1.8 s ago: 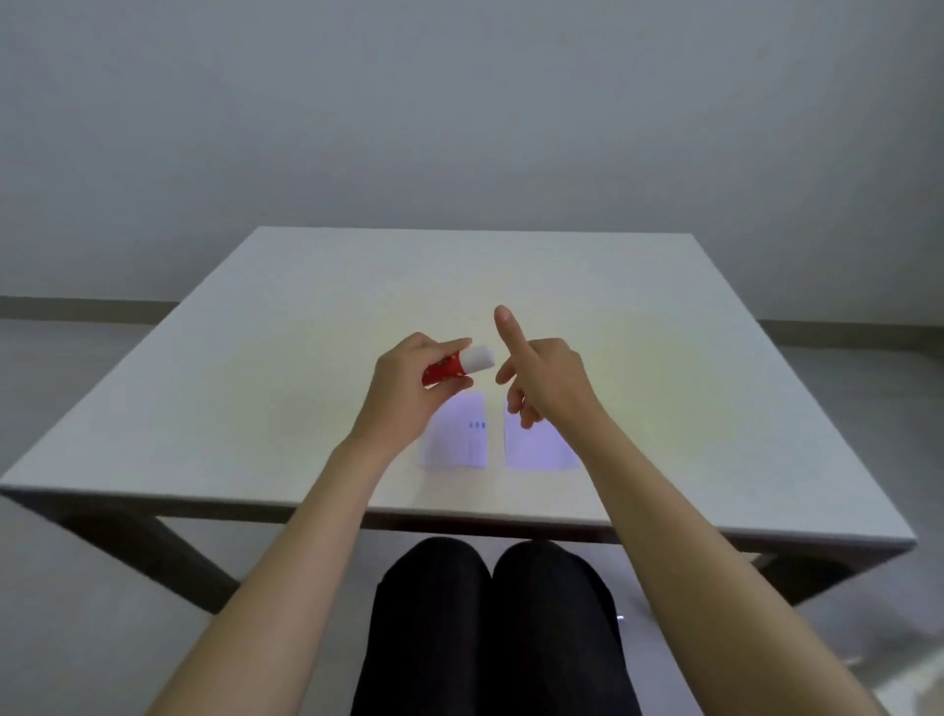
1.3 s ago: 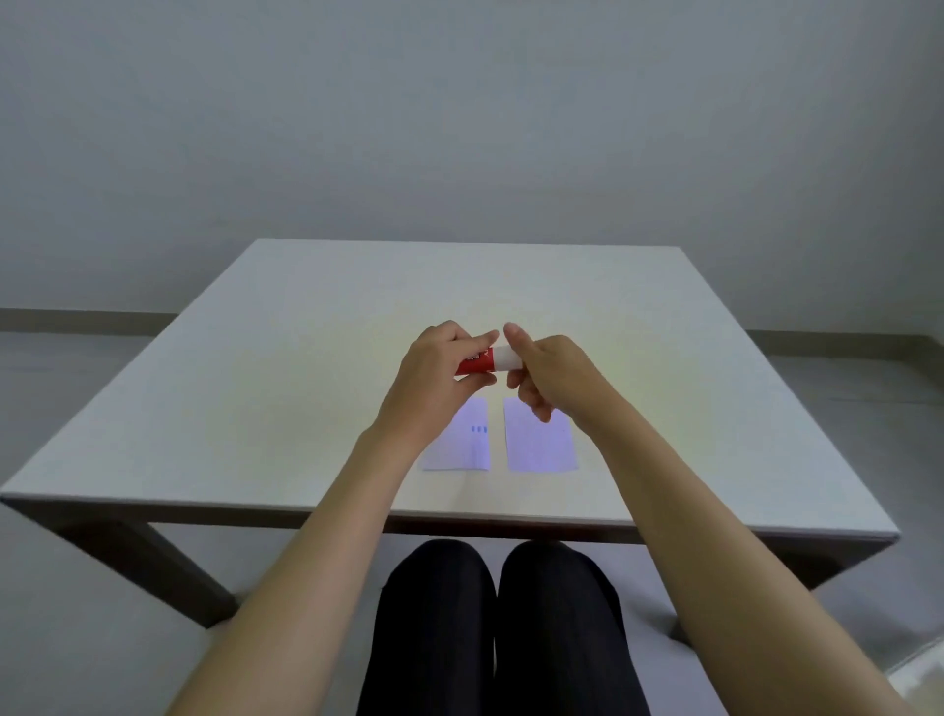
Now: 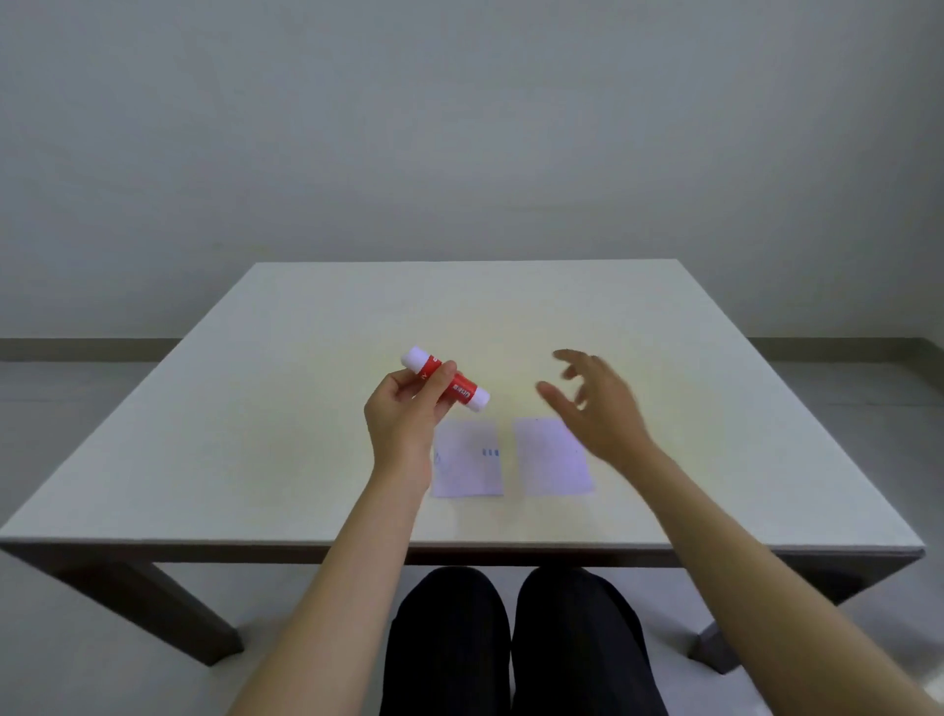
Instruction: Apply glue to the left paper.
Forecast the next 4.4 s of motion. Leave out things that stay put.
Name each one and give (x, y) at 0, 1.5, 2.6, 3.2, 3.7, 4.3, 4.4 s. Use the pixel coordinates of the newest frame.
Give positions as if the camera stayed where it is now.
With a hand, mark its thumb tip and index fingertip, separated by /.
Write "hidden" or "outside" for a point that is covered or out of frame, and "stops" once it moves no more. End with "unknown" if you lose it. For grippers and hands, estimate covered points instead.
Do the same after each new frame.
red and white glue stick: (447, 379) (484, 368) (509, 406) (455, 444) (463, 449) (510, 422) (498, 448)
left hand: (448, 367)/(437, 370) (490, 358)/(480, 362) (447, 471)/(445, 408) (454, 483)/(452, 413) stops
right hand: (543, 387)/(555, 355) (524, 366)/(516, 414) (510, 403)/(506, 400) (456, 459)/(443, 449) (464, 462)/(450, 453) (511, 432)/(499, 419) (498, 462)/(484, 450)

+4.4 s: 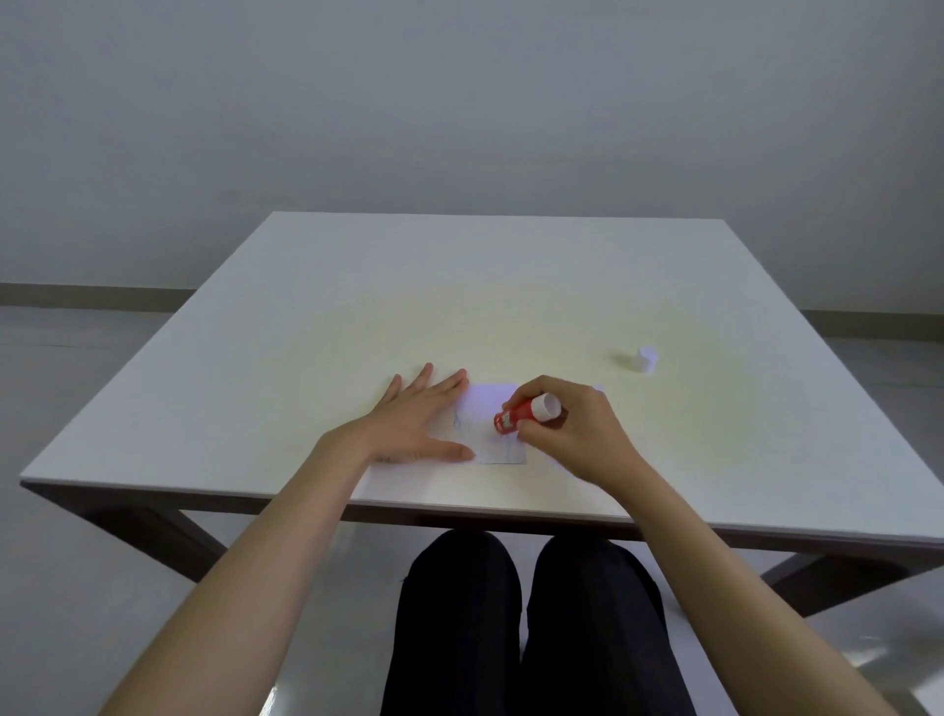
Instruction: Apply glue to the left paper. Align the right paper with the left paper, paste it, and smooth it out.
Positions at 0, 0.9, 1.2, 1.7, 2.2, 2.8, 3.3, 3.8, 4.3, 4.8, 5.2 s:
red and white glue stick: (524, 415) (567, 399) (519, 397) (562, 394) (517, 365) (424, 312) (419, 330) stops
paper slip with printed text: (488, 424) (488, 424) (488, 424) (488, 424) (488, 424) (488, 424) (488, 424) (488, 424) (478, 439) (585, 352) (595, 389)
left hand: (473, 450)/(466, 372) (471, 452)/(466, 372) (472, 454)/(467, 373) (471, 453)/(466, 372) (520, 370)/(525, 372) (424, 306)/(431, 334) (417, 326)/(425, 352) (432, 330)/(414, 311) (388, 319)/(377, 295) (519, 366)/(534, 382) (554, 398)/(539, 387)
right hand: (523, 429)/(509, 416) (568, 401)/(561, 393) (517, 401)/(511, 395) (559, 399)/(554, 388) (527, 386)/(533, 370) (551, 404)/(549, 386) (531, 423)/(519, 416) (439, 490)/(464, 453) (488, 479)/(494, 489) (622, 387)/(624, 389) (631, 416)/(630, 418)

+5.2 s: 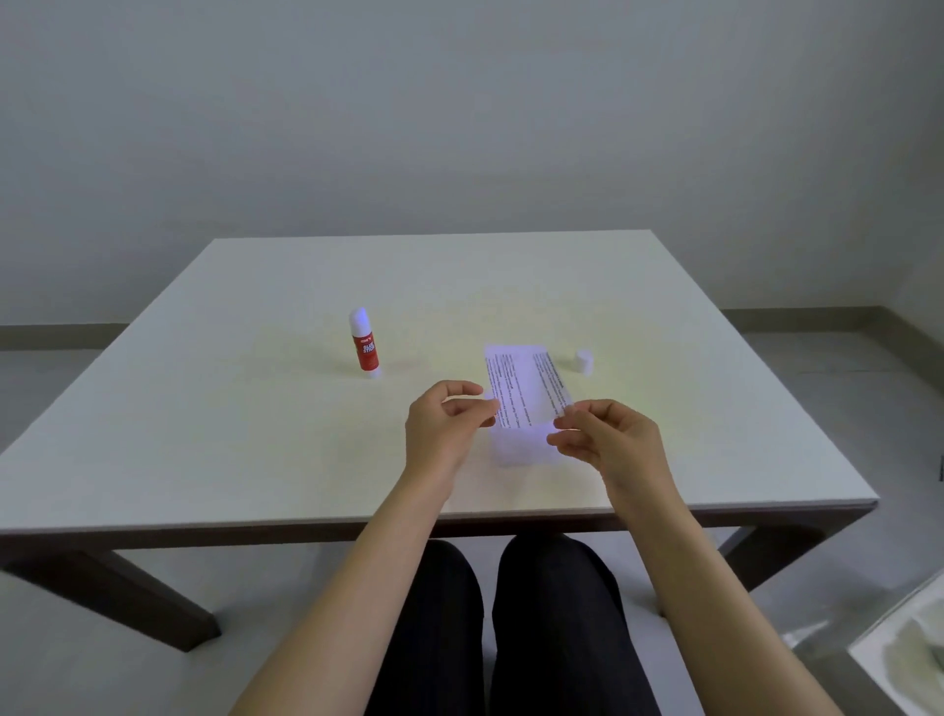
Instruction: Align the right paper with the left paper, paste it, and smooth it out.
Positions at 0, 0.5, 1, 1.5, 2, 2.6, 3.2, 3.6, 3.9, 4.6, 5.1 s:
paper slip with printed text: (527, 388) (526, 414) (525, 416) (527, 419) (524, 425) (482, 423) (471, 422) stops
left hand: (496, 401)/(482, 393) (491, 429)/(470, 412) (491, 433)/(470, 416) (491, 437)/(471, 417) (498, 435)/(500, 394) (466, 445)/(456, 391) (465, 450)/(455, 385) stops
right hand: (568, 413)/(566, 414) (571, 448)/(573, 460) (571, 453)/(574, 463) (575, 457)/(576, 464) (566, 448)/(549, 419) (513, 437)/(504, 411) (447, 437)/(460, 383) (448, 439)/(458, 385) (473, 418)/(484, 374) (463, 490)/(466, 424) (465, 463)/(484, 407)

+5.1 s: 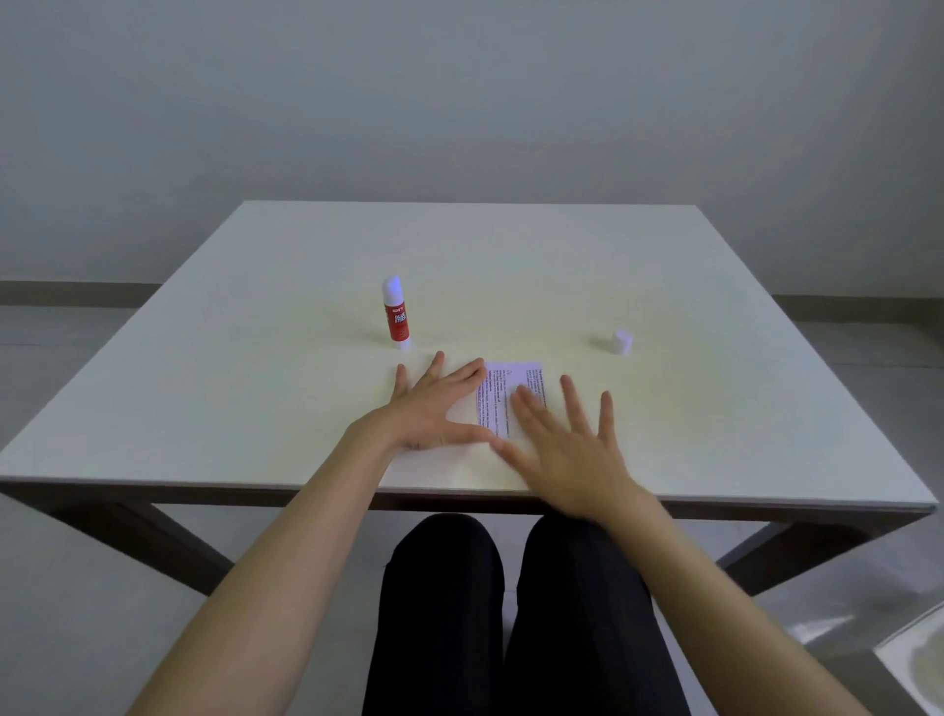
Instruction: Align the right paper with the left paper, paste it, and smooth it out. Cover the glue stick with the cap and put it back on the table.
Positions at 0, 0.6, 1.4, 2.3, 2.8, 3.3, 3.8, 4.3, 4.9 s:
red and white glue stick: (397, 313) (397, 313) (397, 313) (393, 314) (496, 329) (512, 331) (510, 342) (510, 344) (450, 343)
white glue stick cap: (621, 341) (621, 341) (621, 341) (621, 341) (621, 341) (621, 341) (621, 341) (621, 341) (575, 324)
left hand: (495, 432)/(484, 361) (494, 431)/(486, 362) (494, 432)/(483, 361) (399, 305)/(401, 335) (503, 310)/(508, 317) (516, 310)/(513, 315) (518, 319)/(512, 323) (524, 331)/(523, 336) (459, 340)/(460, 333)
right hand: (495, 440)/(516, 384) (464, 443)/(475, 379) (501, 449)/(512, 384) (509, 445)/(522, 378) (519, 349)/(489, 375) (552, 340)/(499, 380) (564, 342)/(507, 387) (520, 381)/(542, 380) (624, 345)/(613, 341)

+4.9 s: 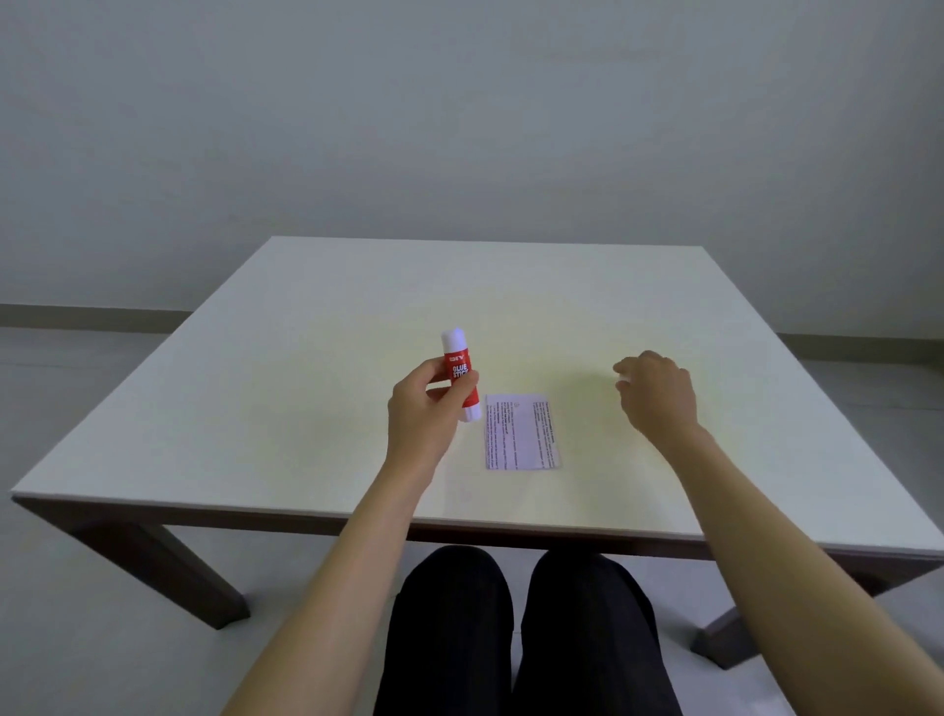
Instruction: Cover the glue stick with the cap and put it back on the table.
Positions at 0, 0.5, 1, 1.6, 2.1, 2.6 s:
red and white glue stick: (462, 375) (485, 382) (487, 393) (497, 409) (480, 360) (436, 355)
white glue stick cap: (583, 361) (529, 339) (528, 374) (537, 400) (495, 341) (434, 329)
left hand: (471, 373)/(472, 366) (493, 389)/(499, 363) (497, 398)/(509, 366) (505, 415)/(512, 365) (479, 381)/(484, 358) (439, 358)/(441, 362)
right hand: (631, 380)/(621, 377) (535, 349)/(529, 321) (536, 378)/(522, 350) (530, 375)/(555, 412) (544, 366)/(557, 422) (538, 417)/(541, 381)

